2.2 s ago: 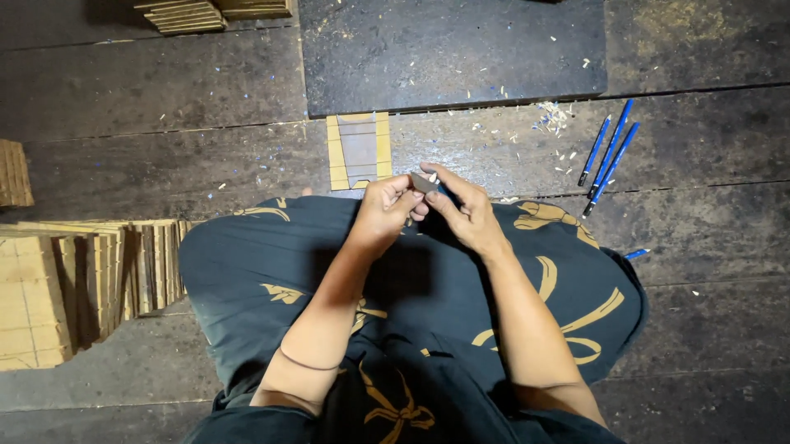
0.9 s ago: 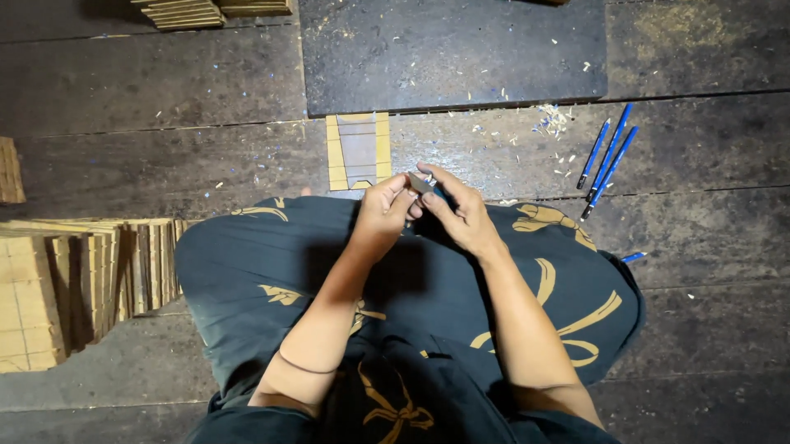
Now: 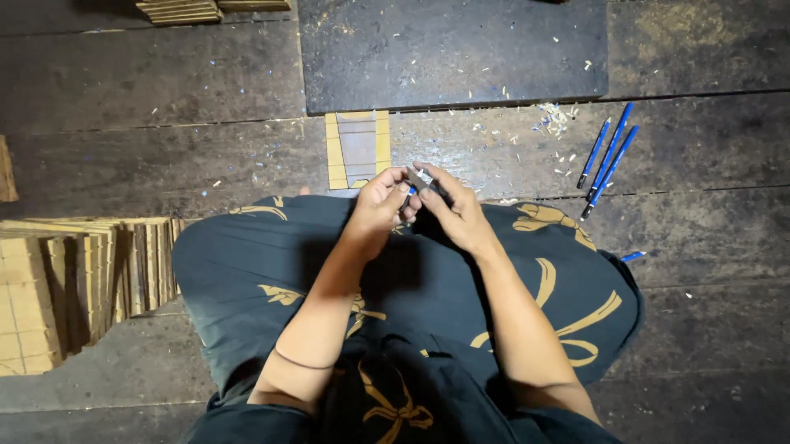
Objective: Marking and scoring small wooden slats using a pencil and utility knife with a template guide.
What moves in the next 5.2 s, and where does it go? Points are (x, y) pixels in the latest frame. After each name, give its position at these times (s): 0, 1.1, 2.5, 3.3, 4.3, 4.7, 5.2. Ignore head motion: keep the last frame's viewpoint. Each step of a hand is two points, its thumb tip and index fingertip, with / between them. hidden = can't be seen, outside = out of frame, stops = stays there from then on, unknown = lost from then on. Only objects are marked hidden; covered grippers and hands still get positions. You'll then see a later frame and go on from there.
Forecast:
short blue pencil: (411, 192) (412, 190) (398, 184) (408, 199) (409, 199) (409, 202) (391, 191)
blue utility knife: (431, 187) (433, 184) (450, 172) (426, 187) (424, 187) (427, 187) (525, 146)
left hand: (408, 183)/(416, 177) (408, 185)/(416, 179) (390, 186)/(397, 175) (413, 189)/(418, 187) (416, 192)/(425, 191) (415, 190)/(422, 205) (386, 197)/(398, 187)
right hand: (421, 190)/(416, 160) (427, 192)/(421, 164) (444, 178)/(443, 155) (422, 193)/(413, 166) (419, 191)/(412, 163) (425, 193)/(421, 167) (522, 144)/(518, 124)

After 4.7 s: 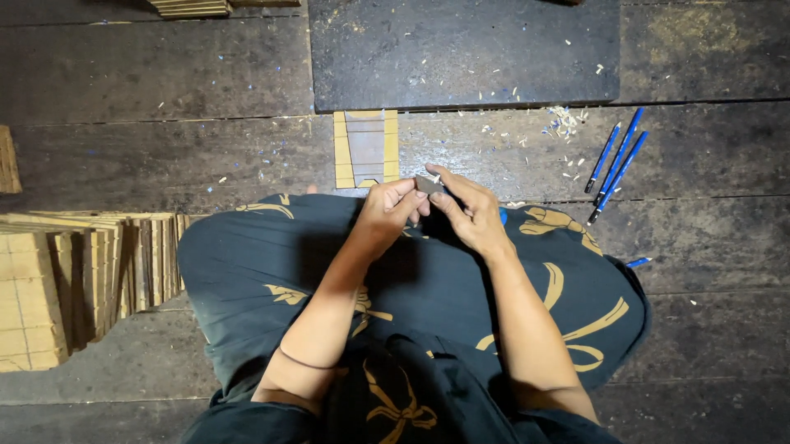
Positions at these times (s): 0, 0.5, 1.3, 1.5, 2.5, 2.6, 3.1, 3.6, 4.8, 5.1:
short blue pencil: (417, 203) (400, 192) (414, 196) (424, 196) (417, 188) (418, 194) (414, 202) (398, 185) (392, 122) (393, 121)
blue utility knife: (436, 189) (536, 150) (430, 188) (464, 175) (448, 178) (437, 186) (426, 191) (511, 195) (501, 193) (501, 193)
left hand: (423, 191)/(430, 207) (395, 199)/(406, 188) (415, 191)/(427, 190) (418, 199)/(431, 193) (422, 196)/(419, 178) (424, 200)/(421, 179) (426, 211)/(421, 190) (407, 191)/(398, 177) (364, 178)/(360, 139) (363, 178)/(360, 140)
right hand: (434, 195)/(430, 169) (533, 148)/(529, 128) (425, 194)/(418, 168) (457, 171)/(451, 154) (446, 182)/(438, 160) (430, 192)/(423, 165) (420, 195)/(411, 174) (484, 166)/(503, 144) (395, 129)/(394, 121) (396, 128)/(389, 126)

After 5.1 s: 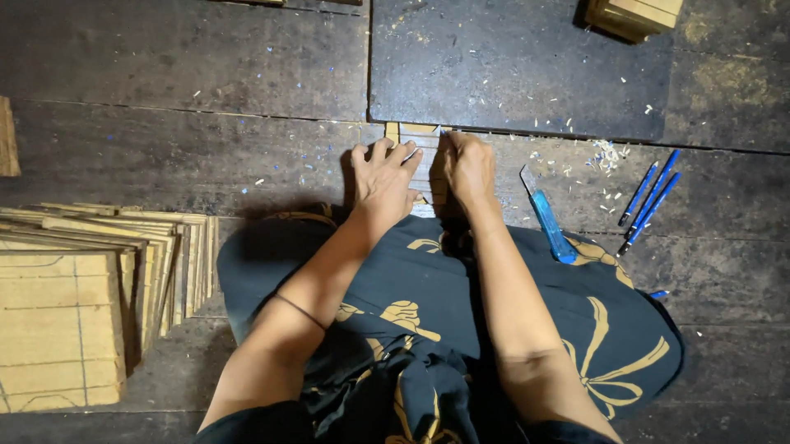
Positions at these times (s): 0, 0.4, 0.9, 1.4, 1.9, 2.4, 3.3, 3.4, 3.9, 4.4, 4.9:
short blue pencil: (449, 138) (439, 210) (436, 216) (433, 223) hidden hidden hidden hidden (441, 142) (409, 125) hidden
left hand: (416, 195)/(418, 155) (415, 194)/(418, 155) (416, 194)/(418, 156) (416, 173)/(419, 154) (420, 151)/(440, 67) (410, 142)/(444, 38) (414, 142)/(445, 41) (407, 135)/(438, 42) (417, 149)/(375, 70) (408, 148)/(370, 69) (399, 150)/(373, 67)
right hand: (452, 146)/(444, 143) (449, 218)/(444, 214) (453, 148)/(446, 142) (438, 238)/(433, 224) (404, 176)/(402, 151) (389, 157)/(391, 140) (394, 184)/(390, 180) (404, 220)/(402, 196) (451, 150)/(446, 140) (419, 129)/(413, 120) (427, 130)/(421, 136)

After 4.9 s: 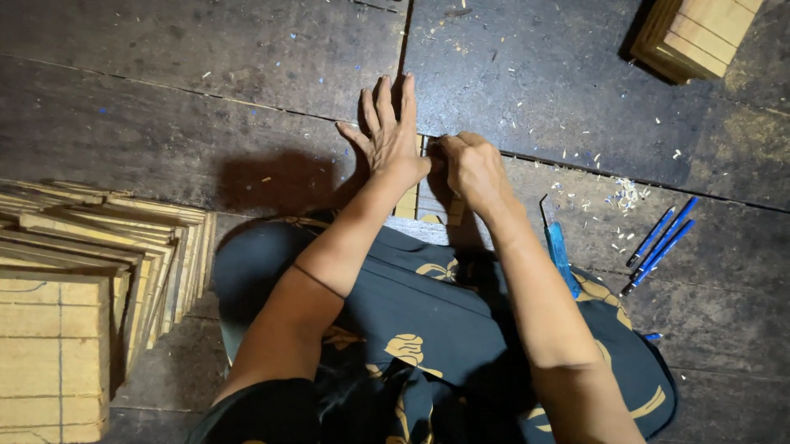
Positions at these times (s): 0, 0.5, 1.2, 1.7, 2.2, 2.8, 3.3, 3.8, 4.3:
short blue pencil: hidden hidden hidden (437, 235) (424, 229) (437, 225) (478, 179) (538, 209) (539, 207)
gray tapered template: (434, 183) (434, 183) (434, 183) (434, 183) (434, 183) (434, 183) (440, 179) (508, 196) (508, 206)
lined wooden slat panel: (431, 181) (431, 181) (431, 181) (431, 181) (431, 181) (431, 181) (431, 181) (441, 175) (458, 233)
left hand: (422, 166)/(408, 76) (438, 165)/(408, 76) (413, 173)/(410, 76) (437, 169)/(410, 82) (435, 164)/(410, 84) (437, 163)/(411, 83) (432, 164)/(410, 90) (465, 210)/(430, 157) (469, 300)/(432, 200)
right hand: (457, 152)/(449, 157) (471, 158)/(461, 154) (463, 154)/(469, 156) (449, 248)/(446, 233) (432, 241)/(426, 227) (444, 241)/(443, 223) (423, 203)/(473, 175) (480, 218)/(533, 209) (484, 213)/(543, 203)

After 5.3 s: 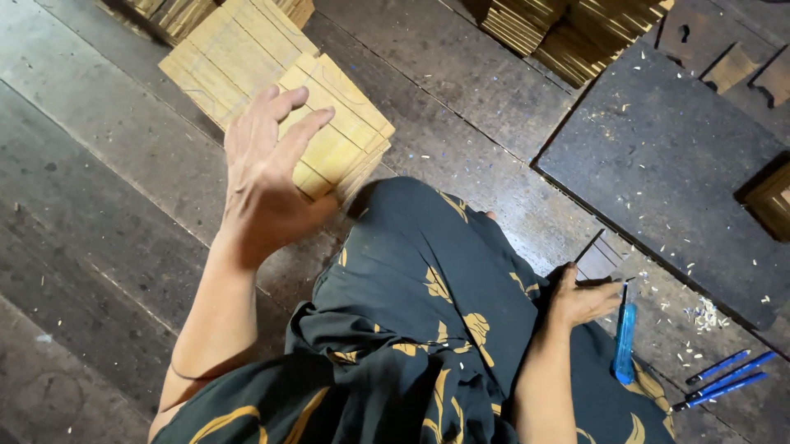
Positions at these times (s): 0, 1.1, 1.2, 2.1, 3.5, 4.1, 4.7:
short blue pencil: (621, 282) (620, 283) (622, 286) outside (621, 278) (606, 272) (583, 247)
gray tapered template: (596, 264) (596, 264) (596, 264) (596, 264) (595, 259) (592, 253) (566, 229)
lined wooden slat panel: (323, 127) (295, 140) stops
lined wooden slat panel: (778, 201) (778, 201) (778, 201) outside (563, 222) (560, 222) (556, 218)
left hand: (328, 188)/(327, 117) (391, 147)/(381, 117) (399, 143)/(384, 117) (551, 241)/(562, 222) (525, 247)/(548, 203) (526, 248)/(544, 205) (526, 257)/(555, 209)
right hand: (575, 267)/(624, 285) (571, 268)/(619, 282) (571, 269)/(619, 284) (771, 200)/outside (556, 268)/(616, 278) (557, 268)/(591, 273) (540, 255)/(584, 244)

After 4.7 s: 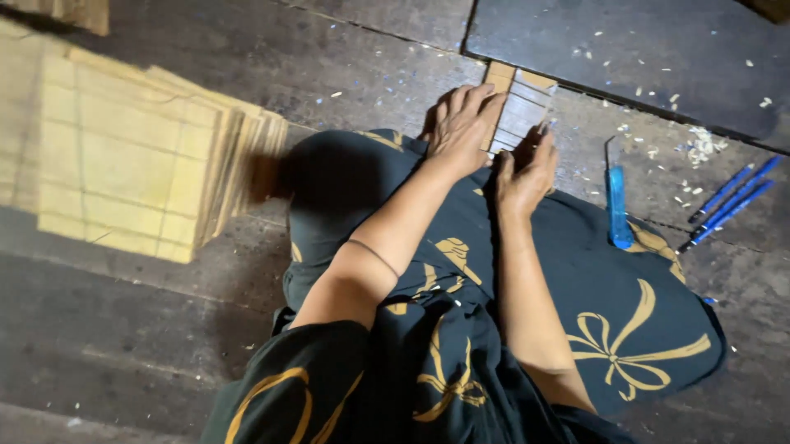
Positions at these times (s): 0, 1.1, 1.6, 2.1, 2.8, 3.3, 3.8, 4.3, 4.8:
short blue pencil: (547, 128) (551, 120) (551, 92) (509, 184) (511, 176) (513, 170) (502, 165) (492, 160) (482, 155)
left hand: (489, 164)/(502, 97) (505, 154)/(515, 105) (503, 151)/(514, 106) (505, 148)/(516, 104) (506, 148)/(517, 106) (508, 132)/(511, 108) (515, 99)/(548, 5) (504, 68)/outside (518, 94)/outside
right hand: (504, 154)/(547, 126) (557, 130)/(561, 116) (553, 102)/(554, 86) (514, 193)/(510, 189) (554, 106)/(543, 98) (520, 184)/(516, 172) (498, 120)/(496, 98) (483, 106)/(484, 97) (480, 186)/(488, 154)

